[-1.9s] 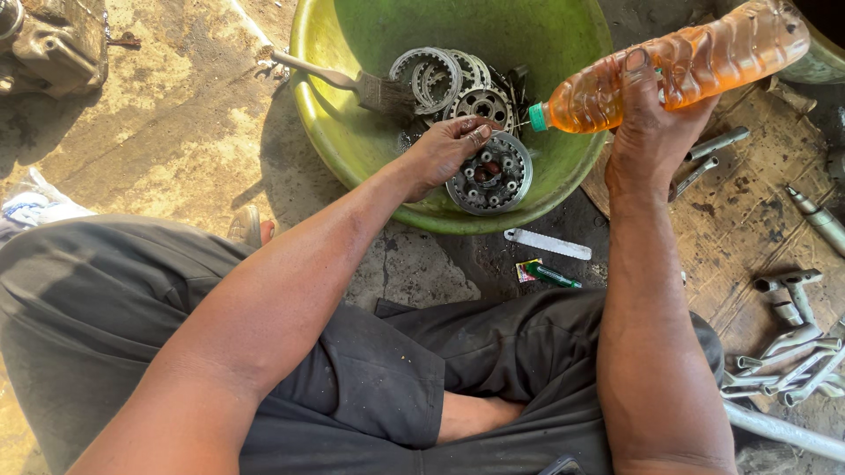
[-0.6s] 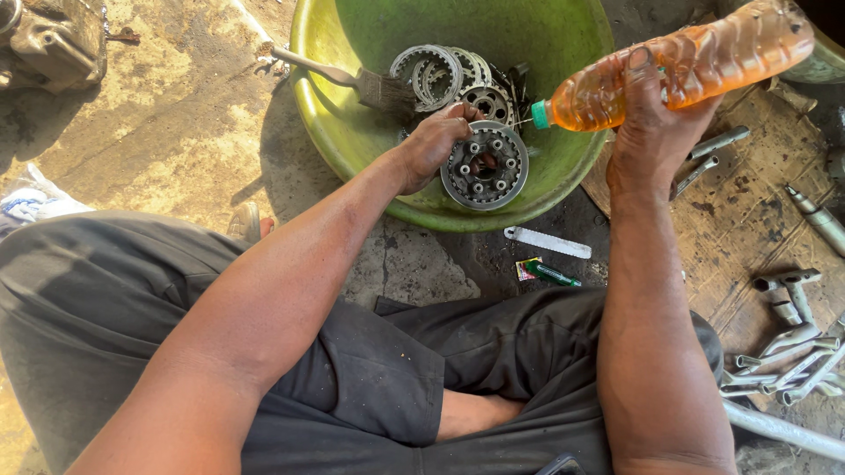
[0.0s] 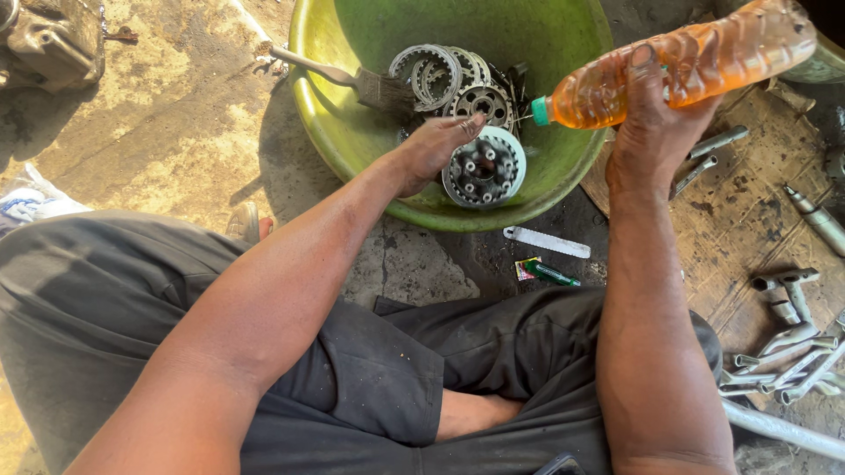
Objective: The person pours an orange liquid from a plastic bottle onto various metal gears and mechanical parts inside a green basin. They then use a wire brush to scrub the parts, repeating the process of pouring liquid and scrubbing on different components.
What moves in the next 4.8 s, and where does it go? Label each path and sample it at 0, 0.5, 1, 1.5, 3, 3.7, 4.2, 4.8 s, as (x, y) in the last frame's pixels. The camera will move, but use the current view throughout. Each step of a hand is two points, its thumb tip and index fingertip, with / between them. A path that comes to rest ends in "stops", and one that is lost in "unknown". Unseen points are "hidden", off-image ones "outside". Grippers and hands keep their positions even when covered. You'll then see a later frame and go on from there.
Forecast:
plastic bottle of orange liquid with green cap: (679, 66) (669, 68) (666, 70) (670, 67) (677, 64) (668, 66) (701, 60) (705, 59)
round silver clutch pressure plate with posts: (483, 166) (487, 169) (498, 165) (488, 165) (474, 154) (476, 141) (478, 130) (478, 145)
left hand: (476, 120)/(485, 134) (469, 143)/(481, 135) (487, 145)/(507, 123) (485, 137)/(496, 143) (463, 126)/(486, 128) (467, 97)/(490, 104) (490, 131)/(504, 110) (486, 122)/(504, 103)
right hand: (638, 61)/(700, 42) (624, 65)/(707, 41) (621, 70)/(693, 43) (626, 62)/(705, 38) (633, 60)/(702, 38) (624, 64)/(698, 30) (663, 45)/(735, 27) (661, 52)/(730, 38)

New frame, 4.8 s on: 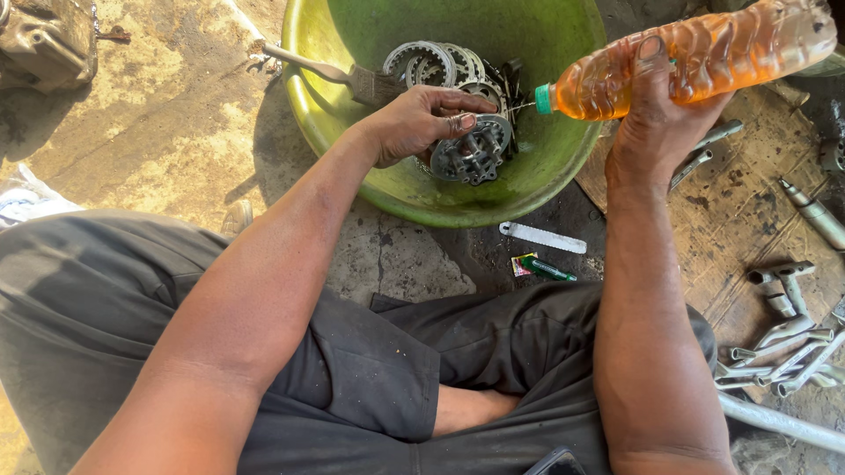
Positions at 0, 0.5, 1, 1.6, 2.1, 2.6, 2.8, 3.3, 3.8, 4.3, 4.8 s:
plastic bottle of orange liquid with green cap: (692, 59) (693, 60) (679, 73) (686, 79) (685, 88) (690, 78) (696, 82) (703, 78) (645, 75) (660, 73) (666, 73)
round silver clutch pressure plate with posts: (471, 146) (469, 133) (484, 105) (445, 86) hidden hidden hidden hidden hidden hidden hidden
ribbed metal clutch hub with holes and flange: (478, 100) (478, 100) (478, 100) (478, 100) (478, 100) (478, 100) (478, 100) (540, 100) (501, 148) (508, 126) (490, 97)
left hand: (478, 124)/(495, 105) (471, 107)/(489, 88) (484, 102)/(506, 72) (431, 128)/(447, 100) unknown
right hand: (648, 53)/(715, 39) (645, 57)/(730, 42) (663, 56)/(694, 48) (733, 57)/(695, 53) (733, 61)/(688, 70) (746, 58)/(692, 54) (769, 63)/(701, 56) (779, 62)/(707, 55) (715, 46)/(656, 47) (728, 48)/(669, 47) (739, 48)/(675, 49)

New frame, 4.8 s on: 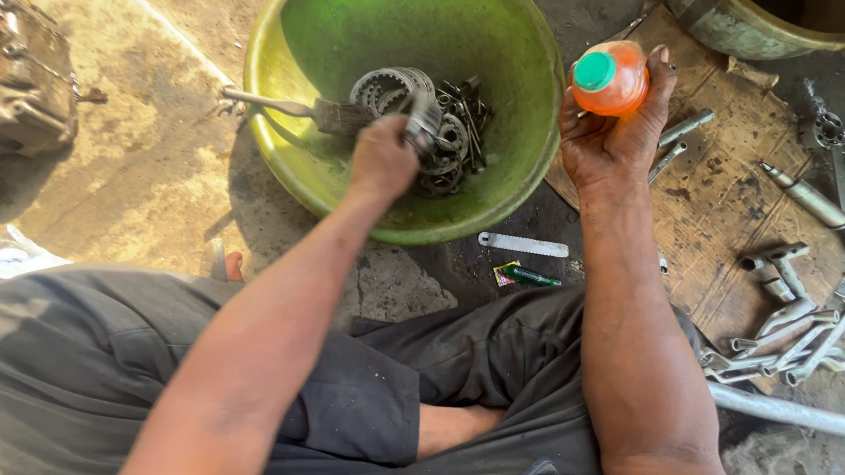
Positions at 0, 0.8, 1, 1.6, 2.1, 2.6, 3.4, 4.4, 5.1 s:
plastic bottle of orange liquid with green cap: (613, 79) (604, 87) (596, 89) (590, 85) (595, 81) (604, 78) stops
ribbed metal clutch hub with holes and flange: (421, 124) (424, 171) (433, 171) (435, 177) (443, 172) (433, 171) (427, 176) (427, 171) (443, 162)
left hand: (412, 135)/(416, 134) (426, 141)/(431, 139) (449, 136)/(443, 147) (441, 141)/(455, 140) (435, 144)/(452, 136) (446, 139)/(452, 139) (432, 139)/(456, 135) (456, 156)/(438, 132) (456, 161)/(432, 126)
right hand: (675, 50)/(619, 55) (625, 56)/(597, 63) (616, 57)/(590, 66) (596, 58)/(581, 65) (592, 61)/(587, 64) (598, 56)/(596, 59) (596, 59)/(590, 62) (591, 59)/(592, 59) (599, 57)/(595, 59)

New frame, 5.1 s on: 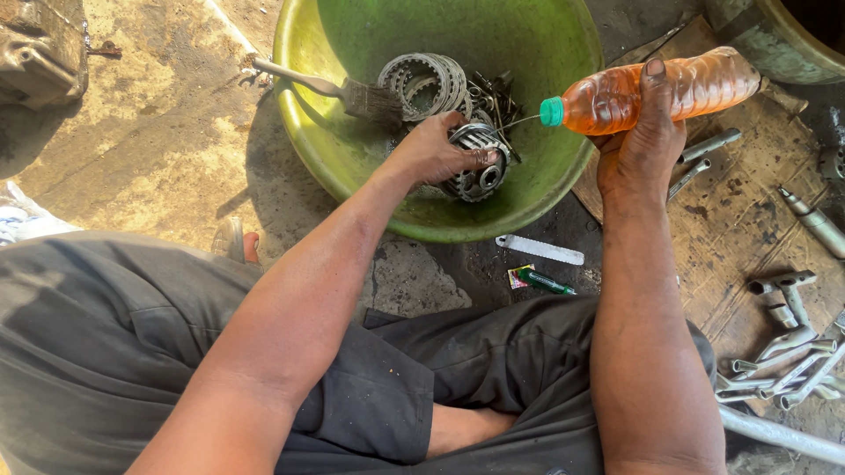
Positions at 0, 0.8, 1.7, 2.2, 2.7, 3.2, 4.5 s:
plastic bottle of orange liquid with green cap: (654, 92) (654, 93) (649, 88) (651, 86) (636, 88) (627, 87) (620, 88)
ribbed metal clutch hub with holes and flange: (474, 162) (451, 167) (463, 164) (469, 160) (452, 161) (463, 174) (461, 172)
left hand: (485, 161)/(462, 123) (470, 137)/(462, 120) (482, 152)/(471, 125) (476, 140)/(484, 118) (432, 149)/(434, 130) (443, 161)/(432, 150) (443, 172)/(438, 155)
right hand: (657, 70)/(645, 69) (654, 71)/(644, 69) (647, 67)/(641, 66) (648, 67)/(640, 63) (633, 68)/(631, 64) (623, 67)/(623, 63) (610, 73)/(620, 63)

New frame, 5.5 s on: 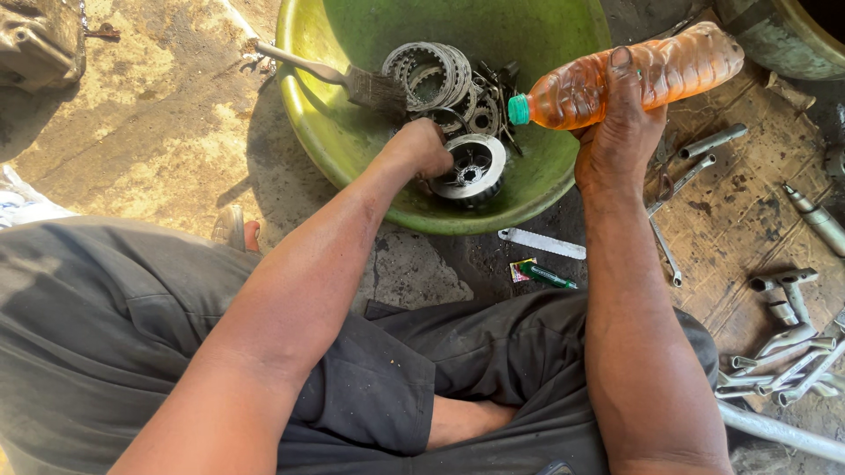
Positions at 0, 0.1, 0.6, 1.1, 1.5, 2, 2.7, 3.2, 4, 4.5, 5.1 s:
plastic bottle of orange liquid with green cap: (630, 78) (629, 78) (625, 80) (616, 81) (619, 79) (648, 72) (648, 69) (638, 72) (636, 70) (657, 68) (651, 70)
left hand: (445, 164)/(440, 156) (450, 172)/(437, 170) (462, 159)/(466, 125) (462, 164)/(452, 139) (463, 161)/(466, 131) (451, 161)/(449, 137) (443, 156)/(441, 133) (444, 155)/(432, 157) (447, 158)/(436, 147) (481, 133)/(475, 121) (477, 110)/(478, 120)
right hand: (622, 61)/(634, 50) (622, 62)/(632, 50) (614, 64)/(630, 53) (601, 68)/(620, 52) (598, 70)/(634, 51) (612, 63)/(674, 46) (612, 64)/(673, 43) (603, 68)/(663, 45) (603, 65)/(659, 42) (622, 62)/(674, 44) (619, 63)/(659, 41)

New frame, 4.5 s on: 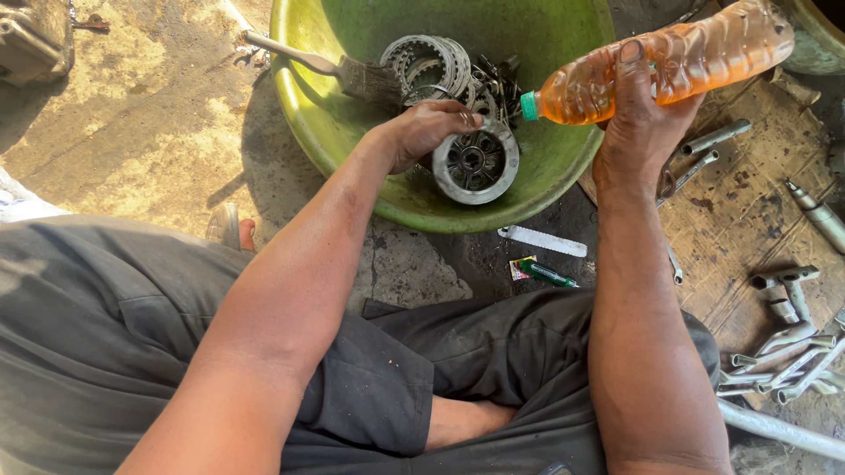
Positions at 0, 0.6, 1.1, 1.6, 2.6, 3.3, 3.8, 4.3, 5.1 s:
plastic bottle of orange liquid with green cap: (661, 65) (656, 66) (652, 67) (654, 65) (656, 71) (661, 66) (651, 68) (644, 67) (651, 65)
ribbed metal clutch hub with holes and flange: (475, 160) (471, 151) (469, 166) (464, 165) (486, 168) (509, 143) (496, 145) (494, 159) (508, 130)
left hand: (483, 129)/(477, 117) (479, 106)/(480, 117) (487, 137)/(480, 127) (500, 142)/(486, 136) (481, 137)/(495, 126) (496, 138)/(478, 132) (486, 125)/(489, 104) (492, 137)/(493, 120) (493, 151)/(480, 138)
right hand: (626, 57)/(679, 40) (623, 59)/(663, 37) (615, 62)/(679, 41) (617, 57)/(684, 35) (621, 63)/(682, 48) (623, 61)/(695, 44) (612, 64)/(670, 46) (604, 60)/(680, 39) (611, 58)/(686, 36)

